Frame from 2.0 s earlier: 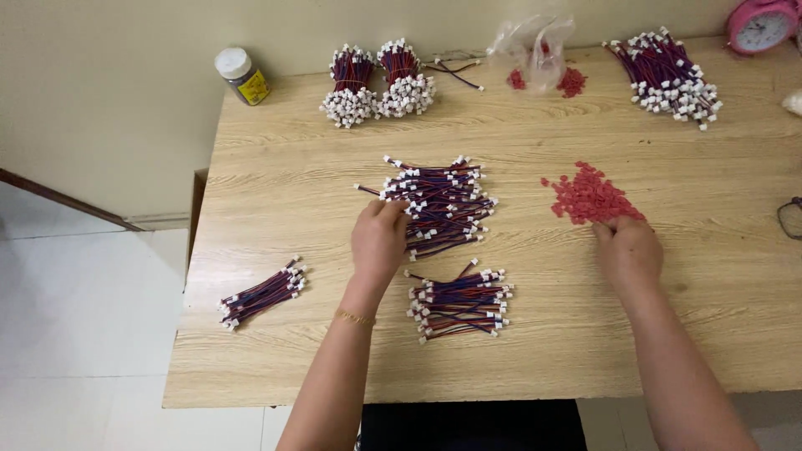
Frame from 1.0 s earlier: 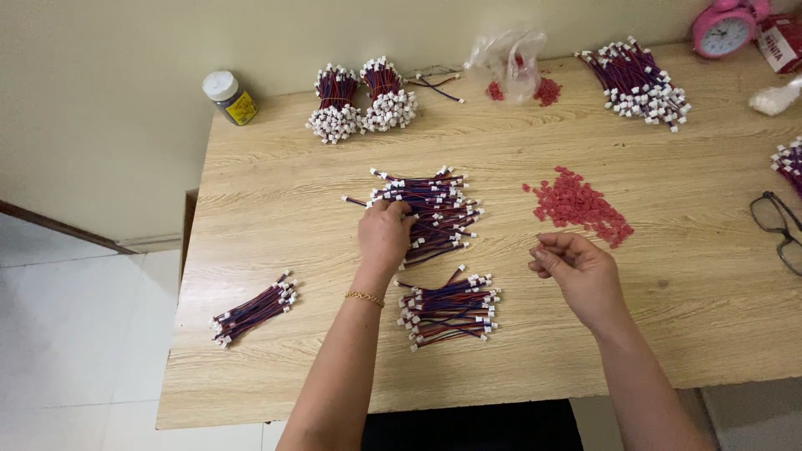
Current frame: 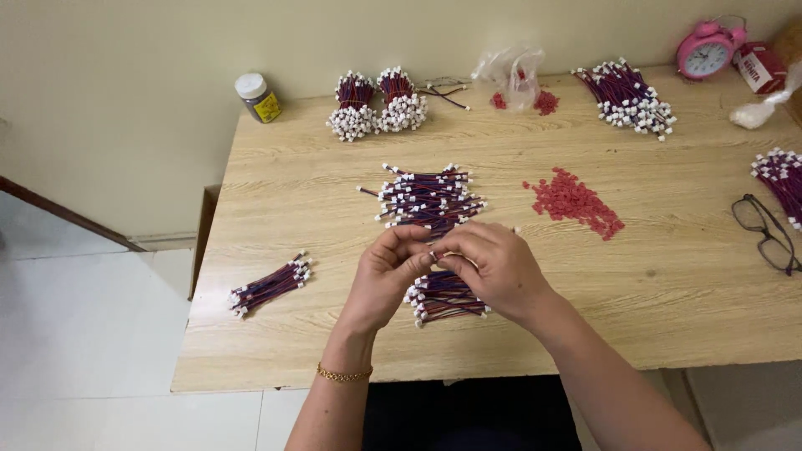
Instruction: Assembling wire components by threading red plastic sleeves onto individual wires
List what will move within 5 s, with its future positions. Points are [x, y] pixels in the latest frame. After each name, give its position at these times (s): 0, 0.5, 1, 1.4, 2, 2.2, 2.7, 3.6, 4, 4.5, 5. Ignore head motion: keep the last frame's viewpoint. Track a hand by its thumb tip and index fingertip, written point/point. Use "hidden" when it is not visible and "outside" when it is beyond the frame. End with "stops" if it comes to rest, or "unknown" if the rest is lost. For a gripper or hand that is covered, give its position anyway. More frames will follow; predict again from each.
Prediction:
red and blue wire with white connectors: [439, 256] [446, 271] [445, 270] [448, 272] [445, 281] [448, 290] [460, 268] hidden hidden hidden hidden
left hand: [432, 257]/[426, 231] [442, 274]/[438, 249] [444, 271]/[441, 247] [443, 274]/[439, 245] [443, 282]/[439, 254] [444, 298]/[440, 262] [432, 273]/[439, 268] [401, 227]/[397, 215] [421, 211]/[416, 200] [420, 216]/[418, 211] [421, 208]/[419, 202]
right hand: [437, 257]/[437, 253] [444, 276]/[440, 269] [447, 269]/[443, 268] [450, 270]/[446, 267] [444, 285]/[441, 279] [450, 293]/[443, 290] [508, 239]/[507, 232] [550, 218]/[558, 216] [558, 210]/[566, 209] [537, 216]/[538, 201] [467, 216]/[463, 202]

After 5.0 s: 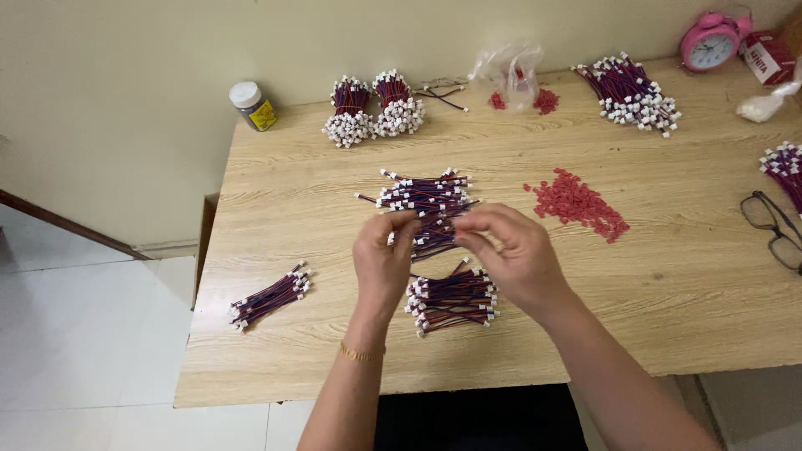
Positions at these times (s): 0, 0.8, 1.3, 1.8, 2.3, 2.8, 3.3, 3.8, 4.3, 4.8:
red and blue wire with white connectors: [436, 222] [441, 266] [443, 270] [439, 295] [457, 268] hidden hidden hidden hidden hidden
red and blue wire with white connectors: hidden hidden hidden hidden hidden hidden [423, 215] [431, 235] [442, 257] [441, 265]
left hand: [415, 222]/[413, 216] [432, 268]/[424, 257] [438, 270]/[429, 253] [440, 298]/[434, 277] [401, 213]/[408, 212] [399, 219]/[398, 215] [406, 219]/[403, 211] [409, 245]/[409, 234] [427, 260]/[424, 251] [432, 267]/[426, 252]
right hand: [461, 233]/[456, 219] [441, 271]/[440, 262] [442, 274]/[439, 264] [434, 299]/[433, 292] [444, 272]/[435, 269] [559, 229]/[570, 222] [563, 233]/[567, 226] [554, 226]/[559, 223] [449, 268]/[444, 251] [440, 270]/[440, 265]

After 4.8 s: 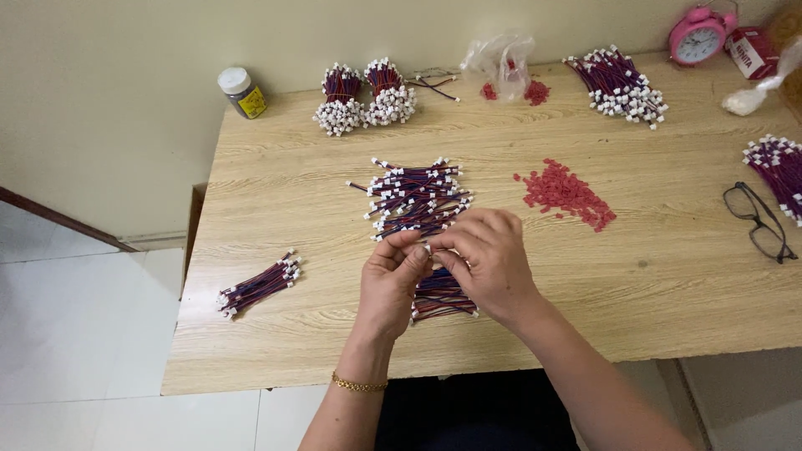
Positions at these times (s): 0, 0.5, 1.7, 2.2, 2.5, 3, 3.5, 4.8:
red and blue wire with white connectors: [432, 249] [431, 256] [435, 271] [455, 261] [488, 256] [488, 256] [489, 257] hidden
red and blue wire with white connectors: hidden hidden hidden hidden hidden hidden [415, 211] [430, 259]
left hand: [423, 250]/[418, 236] [423, 254]/[417, 235] [428, 273]/[430, 254] [385, 211]/[383, 204] [391, 213]/[388, 203] [386, 209]/[379, 209] [402, 224]/[406, 216] [423, 256]/[426, 249]
right hand: [431, 251]/[431, 245] [428, 259]/[425, 248] [425, 276]/[430, 270] [432, 262]/[429, 255] [536, 217]/[527, 210] [558, 210]/[563, 214] [516, 258]/[516, 245] [433, 258]/[433, 255]

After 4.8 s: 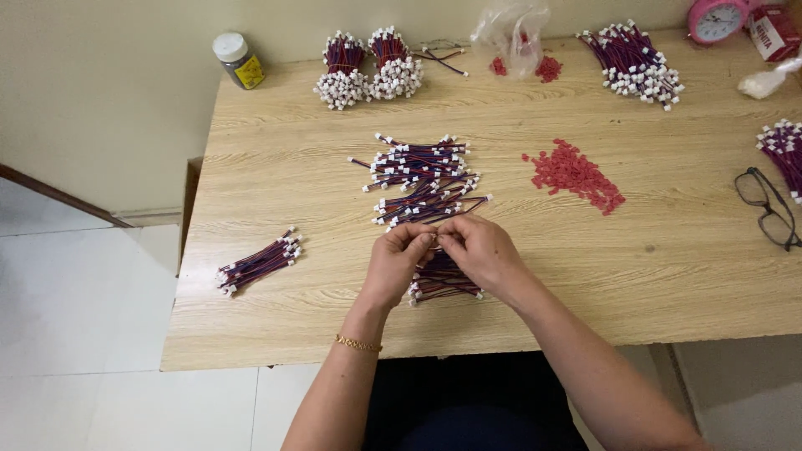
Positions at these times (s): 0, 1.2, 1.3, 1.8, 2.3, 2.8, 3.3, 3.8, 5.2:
red and blue wire with white connectors: [437, 241] [426, 228] [427, 232] [428, 237] [433, 236] [433, 242] [428, 245] [430, 242] [437, 247]
left hand: [429, 237]/[433, 230] [398, 240]/[401, 229] [396, 229]/[403, 220] [411, 232]/[415, 219] [420, 236]/[416, 218] [422, 243]/[420, 228] [416, 244]/[411, 227] [420, 244]/[416, 227] [433, 251]/[428, 229]
right hand: [441, 239]/[441, 236] [451, 233]/[451, 227] [451, 233]/[446, 226] [443, 240]/[443, 224] [434, 239]/[431, 228] [432, 244]/[427, 231] [425, 246]/[420, 236] [429, 243]/[424, 230] [440, 250]/[436, 247]

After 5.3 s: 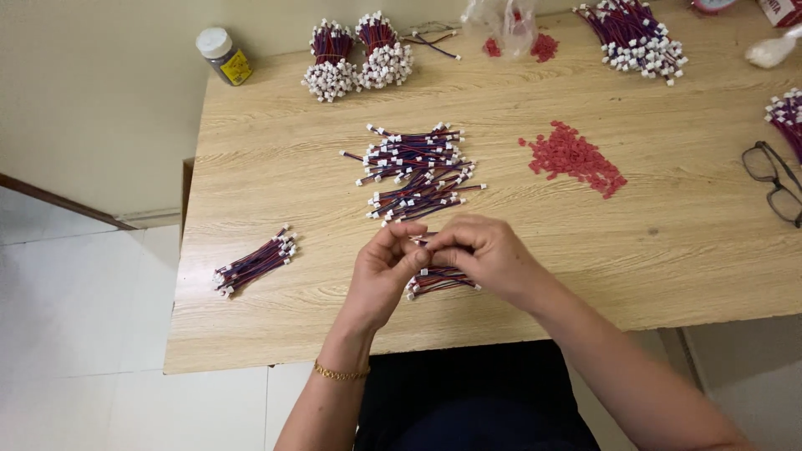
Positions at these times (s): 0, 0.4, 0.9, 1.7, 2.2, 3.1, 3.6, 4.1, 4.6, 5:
bunch of red and blue wires with white connectors: [440, 276] [440, 276] [440, 276] [440, 276] [449, 254] [268, 275] [259, 296] stops
red and blue wire with white connectors: [427, 247] [420, 268] [431, 261] [431, 249] [456, 225] hidden hidden hidden hidden hidden
red and blue wire with white connectors: hidden hidden hidden hidden hidden hidden hidden [420, 203] [446, 215] [449, 224]
left hand: [427, 253]/[422, 228] [417, 269]/[413, 249] [431, 265]/[426, 242] [434, 254]/[431, 235] [454, 289]/[442, 231] [270, 293]/[261, 273] [378, 208]/[379, 192] [393, 212]/[393, 205] [428, 239]/[420, 225] [428, 244]/[420, 230]
right hand: [428, 255]/[426, 251] [423, 271]/[419, 268] [425, 265]/[424, 261] [431, 249]/[425, 244] [481, 228]/[475, 219] [485, 236]/[480, 226] [570, 208]/[571, 190] [550, 195]/[549, 187] [552, 207]/[554, 191] [560, 192]/[562, 190]

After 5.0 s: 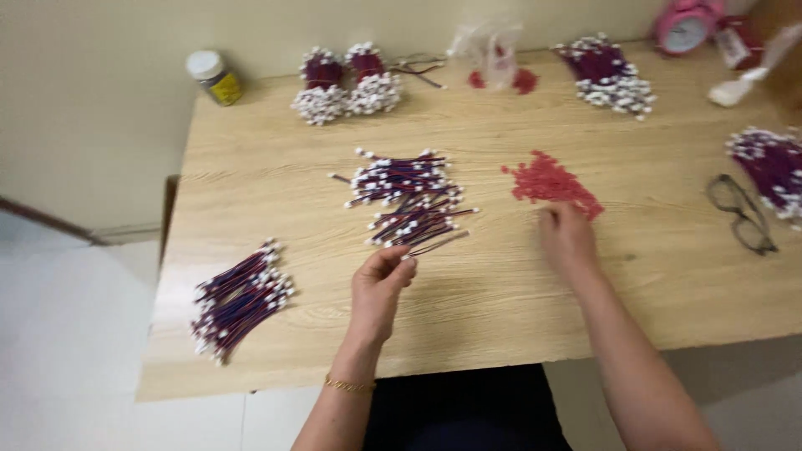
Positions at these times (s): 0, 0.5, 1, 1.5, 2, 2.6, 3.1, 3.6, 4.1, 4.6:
red and blue wire with white connectors: [436, 244] [439, 241] [456, 245] [440, 267] [442, 274] [439, 287] [433, 284] [447, 282] stops
red and blue wire with white connectors: hidden hidden hidden hidden hidden hidden hidden hidden [430, 215] [427, 234]
left hand: [415, 264]/[408, 250] [412, 264]/[409, 249] [412, 264]/[413, 252] [420, 271]/[411, 251] [419, 274]/[411, 252] [427, 291]/[419, 260] [404, 277]/[405, 260] [417, 227]/[416, 220] [412, 223]/[411, 215] [397, 242]/[397, 233]
right hand: [542, 215]/[543, 213] [453, 257]/[452, 247] [437, 269]/[438, 259] [428, 274]/[425, 264] [424, 279]/[419, 268] [425, 294]/[421, 285] [423, 285]/[418, 280] [527, 219]/[525, 211] [544, 214]/[542, 205] [516, 213]/[521, 211]

